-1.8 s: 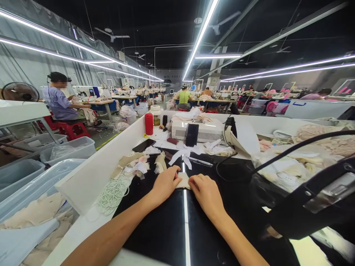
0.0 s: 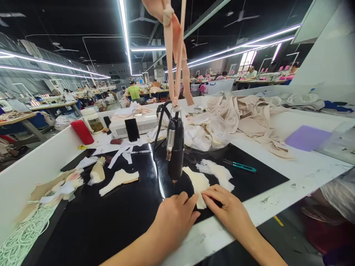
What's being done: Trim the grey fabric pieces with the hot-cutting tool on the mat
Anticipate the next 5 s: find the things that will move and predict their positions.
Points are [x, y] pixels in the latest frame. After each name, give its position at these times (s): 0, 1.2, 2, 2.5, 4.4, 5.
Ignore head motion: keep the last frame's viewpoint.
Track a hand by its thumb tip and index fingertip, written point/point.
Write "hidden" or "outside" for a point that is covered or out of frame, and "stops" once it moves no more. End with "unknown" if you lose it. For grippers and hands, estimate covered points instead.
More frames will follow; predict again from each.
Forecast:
sheer grey fabric piece: hidden hidden hidden [205, 169] [148, 230] [142, 227]
left hand: [194, 214]/[196, 196] [200, 215]/[199, 197] [204, 214]/[199, 202] [204, 213]/[200, 201] [152, 213]/[146, 217] [138, 214]/[133, 214]
right hand: [204, 193]/[198, 198] [205, 195]/[201, 199] [206, 195]/[203, 198] [205, 162]/[205, 166] unknown

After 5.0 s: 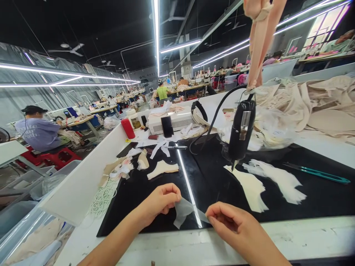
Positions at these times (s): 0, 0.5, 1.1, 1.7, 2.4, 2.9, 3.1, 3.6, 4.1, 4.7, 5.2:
sheer grey fabric piece: [188, 211] [196, 214] [189, 206] [196, 199] [192, 198] stops
sheer grey fabric piece: hidden hidden hidden hidden hidden hidden hidden [284, 184] [288, 186] [294, 170] [297, 172]
left hand: [182, 199]/[176, 199] [197, 207]/[191, 210] [185, 193]/[186, 194] [189, 211]/[196, 204] [184, 209]/[193, 203] [184, 205]/[190, 198] [184, 205]/[190, 198] [184, 205]/[190, 198] stops
right hand: [208, 218]/[209, 225] [212, 198]/[202, 200] [202, 201]/[198, 206] [224, 202]/[215, 200] [252, 200]/[239, 193] [272, 177]/[279, 175] [272, 182]/[277, 177] [272, 179]/[277, 173] [274, 178]/[277, 172] [292, 165]/[296, 162] [293, 165]/[296, 163]

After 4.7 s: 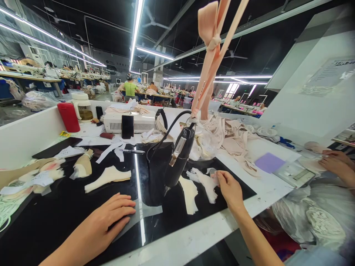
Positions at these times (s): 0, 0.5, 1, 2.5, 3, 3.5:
sheer grey fabric piece: [213, 176] [214, 178] [214, 180] [184, 223] [162, 246] [141, 243]
left hand: [129, 219]/[137, 212] [128, 218]/[136, 210] [149, 216]/[159, 216] [191, 213]/[177, 215] [168, 238]/[157, 233] [122, 242]/[128, 237]
right hand: [213, 173]/[214, 170] [213, 173]/[214, 171] [213, 175]/[214, 173] [185, 212]/[175, 215] unknown

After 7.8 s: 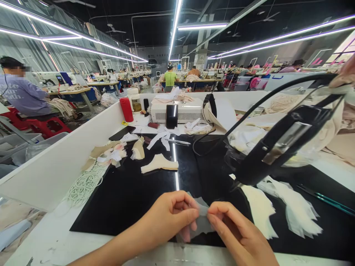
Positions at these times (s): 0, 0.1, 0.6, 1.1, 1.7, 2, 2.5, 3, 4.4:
black hot-cutting tool: [283, 142] [283, 142] [283, 142] [283, 142] [283, 142] [283, 142] [283, 142] [265, 152] [230, 149]
sheer grey fabric piece: [201, 216] [196, 207] [185, 203] [185, 204] [184, 194] [185, 194] [201, 213] stops
left hand: [203, 213]/[196, 214] [195, 209]/[191, 200] [181, 208]/[180, 212] [181, 209]/[179, 212] [194, 211]/[192, 214] [197, 216]/[194, 211] [201, 223]/[194, 212] [209, 242]/[196, 223] [208, 238]/[195, 220]

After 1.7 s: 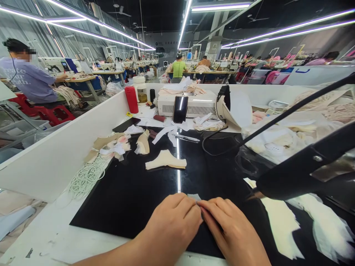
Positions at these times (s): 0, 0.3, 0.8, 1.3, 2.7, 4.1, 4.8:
black hot-cutting tool: [316, 166] [316, 166] [316, 166] [325, 163] [281, 161] [334, 185] outside
sheer grey fabric piece: [194, 198] [194, 198] [215, 222] stops
left hand: [201, 215]/[198, 216] [205, 221]/[200, 213] [208, 228]/[200, 214] [216, 248]/[202, 225] [217, 245]/[201, 222] [218, 250]/[207, 223] [210, 240]/[208, 223]
right hand: [205, 209]/[197, 205] [205, 210]/[196, 203] [218, 213]/[209, 200] [287, 162]/[300, 131] [233, 168]/[244, 152] [271, 186]/[277, 166] [290, 210]/[296, 183]

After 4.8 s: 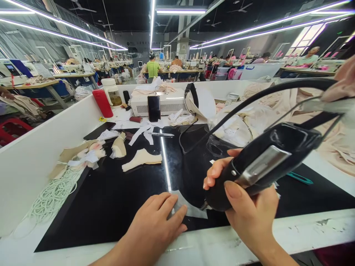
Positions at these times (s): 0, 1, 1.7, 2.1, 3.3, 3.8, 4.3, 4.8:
black hot-cutting tool: [260, 166] [266, 170] [262, 167] [262, 169] [271, 168] [254, 155] [238, 163] [208, 157]
sheer grey fabric piece: [184, 207] [184, 207] [184, 207] [184, 207] [183, 206] [176, 202] [175, 203] [163, 215]
sheer grey fabric piece: [184, 207] [184, 207] [184, 207] [184, 207] [183, 206] [176, 202] [175, 203] [163, 215]
left hand: [186, 221]/[185, 207] [183, 219]/[184, 207] [203, 227]/[198, 209] [204, 230]/[199, 209] [170, 210]/[175, 198] [163, 212]/[166, 197] [160, 218]/[161, 210] [162, 218]/[161, 215]
right hand: [223, 177]/[230, 156] [229, 180]/[237, 162] [230, 175]/[233, 168] [229, 179]/[235, 173] [231, 177]/[239, 159] [215, 163]/[229, 150] [203, 165]/[218, 149] [167, 174]/[182, 154]

